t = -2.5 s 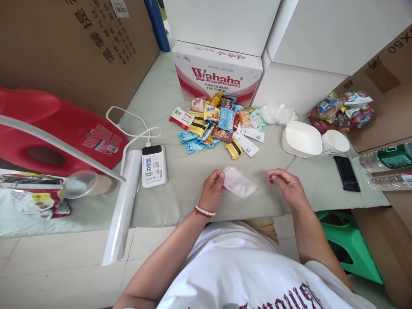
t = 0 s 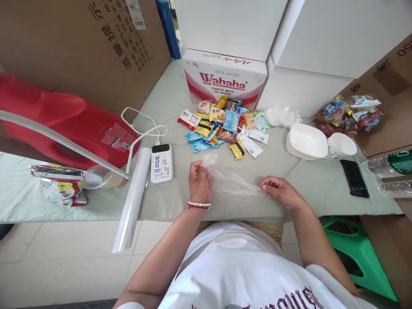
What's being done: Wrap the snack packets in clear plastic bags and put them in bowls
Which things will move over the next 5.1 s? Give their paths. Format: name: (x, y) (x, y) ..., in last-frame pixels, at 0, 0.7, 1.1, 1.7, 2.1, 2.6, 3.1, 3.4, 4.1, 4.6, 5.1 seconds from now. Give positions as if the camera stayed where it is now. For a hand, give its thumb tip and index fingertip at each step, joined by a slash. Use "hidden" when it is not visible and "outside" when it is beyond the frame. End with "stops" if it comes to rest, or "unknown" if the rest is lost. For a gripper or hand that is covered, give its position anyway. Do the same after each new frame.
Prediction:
clear plastic bag: (230, 179) (228, 178) (233, 187) (229, 184) (245, 187) (241, 190) (236, 185) (232, 184) (233, 182) (235, 182) (232, 191)
left hand: (208, 161)/(203, 167) (213, 166)/(210, 171) (221, 168)/(219, 168) (224, 175)/(222, 182) (222, 173)/(218, 183) (215, 177)/(216, 183) (223, 182)/(223, 169) (221, 186)/(216, 170) (220, 184)/(215, 170) (218, 187)/(213, 171) (218, 192)/(215, 176)
right hand: (261, 187)/(261, 189) (240, 169)/(240, 171) (258, 172)/(248, 167) (241, 174)/(239, 173) (265, 172)/(263, 168) (261, 182)/(261, 175) (256, 186)/(253, 170) (294, 173)/(297, 167) (272, 150)/(270, 139) (270, 192)/(265, 196) (231, 144)/(232, 135)

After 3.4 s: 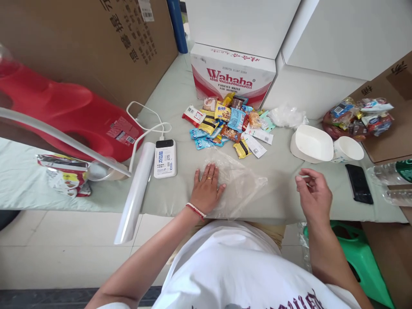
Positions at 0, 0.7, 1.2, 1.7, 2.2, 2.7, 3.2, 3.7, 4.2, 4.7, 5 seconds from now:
brown snack packet: (232, 134) (232, 134) (232, 134) (231, 133) (244, 129) (249, 179) (243, 145) (235, 139) (236, 179) stops
yellow snack packet with black stripe: (242, 149) (242, 149) (242, 149) (242, 149) (242, 149) (242, 149) (242, 149) (234, 148) (229, 176) (229, 177) (230, 179)
left hand: (223, 184)/(218, 168) (222, 183)/(217, 168) (220, 185)/(216, 169) (219, 190)/(217, 174) (221, 190)/(217, 173) (214, 191)/(213, 176) (218, 208)/(220, 192) (218, 206)/(221, 189) (218, 190)/(221, 176) (217, 191)/(216, 174) (217, 191)/(215, 174)
right hand: (298, 176)/(301, 169) (277, 151)/(275, 140) (272, 193)/(266, 197) (235, 143)/(236, 134) (247, 131)/(246, 126) (249, 177)/(250, 183) (247, 144)/(248, 144) (234, 147)/(241, 138) (238, 184)/(231, 166) (230, 186)/(232, 170) (231, 188)/(229, 171)

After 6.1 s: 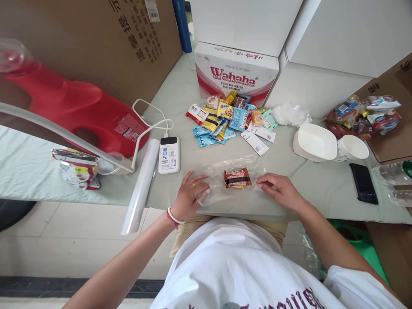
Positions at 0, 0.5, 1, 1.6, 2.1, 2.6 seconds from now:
clear plastic bag: (233, 182) (231, 174) (236, 170) (217, 167) (225, 175) (224, 173)
brown snack packet: (238, 178) (238, 178) (241, 173) (236, 177) (226, 174) (225, 173)
left hand: (207, 190)/(210, 191) (182, 182)/(182, 175) (235, 187)/(244, 179) (234, 185)/(241, 179) (194, 176)/(194, 172) (217, 177)/(218, 175)
right hand: (259, 185)/(257, 187) (254, 170)/(255, 174) (254, 160)/(252, 157) (238, 174)/(230, 172) (235, 185)/(219, 182) (232, 183)/(219, 185)

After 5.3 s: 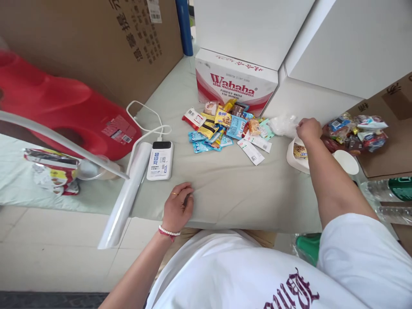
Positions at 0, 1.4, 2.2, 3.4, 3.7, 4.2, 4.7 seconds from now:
clear plastic bag: hidden (238, 181) (233, 177) (255, 172) (244, 174) (223, 170) (229, 174)
left hand: (189, 195)/(194, 192) (235, 180)/(229, 183) (213, 178)/(208, 181) (243, 167)/(237, 157) (230, 165)/(223, 175) (210, 167)/(209, 173) (220, 176)/(219, 179)

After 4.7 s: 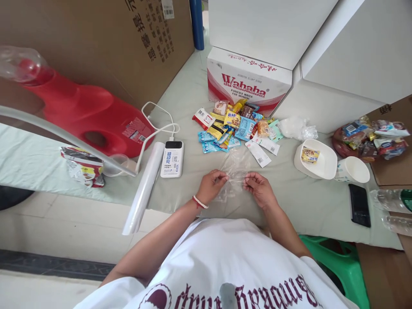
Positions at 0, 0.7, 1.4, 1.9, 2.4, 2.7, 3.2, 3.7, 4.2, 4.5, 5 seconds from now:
clear plastic bag: (236, 175) (236, 183) (232, 185) (232, 185) (233, 180) (231, 176) (230, 172) (234, 175) (229, 176) (228, 176) (241, 179)
light blue snack packet: (245, 129) (245, 129) (245, 126) (229, 172) (232, 177) (232, 177) (232, 177) (235, 175) (229, 176) (227, 176) (241, 179)
left hand: (228, 177)/(227, 180) (209, 181)/(215, 177) (223, 174)/(225, 161) (219, 176)/(220, 159) (202, 207)/(206, 202) (202, 182)/(203, 184) (199, 164)/(201, 157) (229, 180)/(235, 174) (202, 173)/(205, 168) (217, 171)/(215, 171) (236, 177)/(237, 179)
right hand: (245, 179)/(247, 178) (259, 185)/(266, 165) (240, 129)/(254, 124) (240, 177)/(227, 163) (254, 210)/(249, 206) (258, 192)/(254, 193) (241, 158)/(239, 150) (235, 162)/(233, 163) (236, 187)/(222, 181) (234, 186)/(224, 182) (248, 180)/(248, 169)

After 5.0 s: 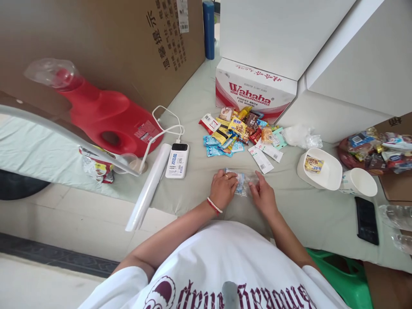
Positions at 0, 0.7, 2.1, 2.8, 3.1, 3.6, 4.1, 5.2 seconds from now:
clear plastic bag: (242, 184) (249, 188) (316, 180) stops
light blue snack packet: (241, 184) (250, 188) (316, 180) stops
clear plastic bag: hidden hidden hidden (299, 135) (264, 174) (255, 183) (248, 187) (245, 187)
left hand: (237, 181)/(238, 184) (243, 207)/(251, 183) (209, 202)/(212, 194) (212, 199)/(215, 197) (245, 187)/(245, 176) (240, 179)/(236, 179) (239, 183)/(237, 186) (233, 176)/(232, 176)
right hand: (249, 185)/(250, 174) (247, 186)/(244, 189) (335, 160)/(330, 156) (305, 138)/(310, 141) (272, 178)/(271, 177) (262, 182)/(263, 181) (262, 187)/(260, 184) (248, 191)/(248, 184)

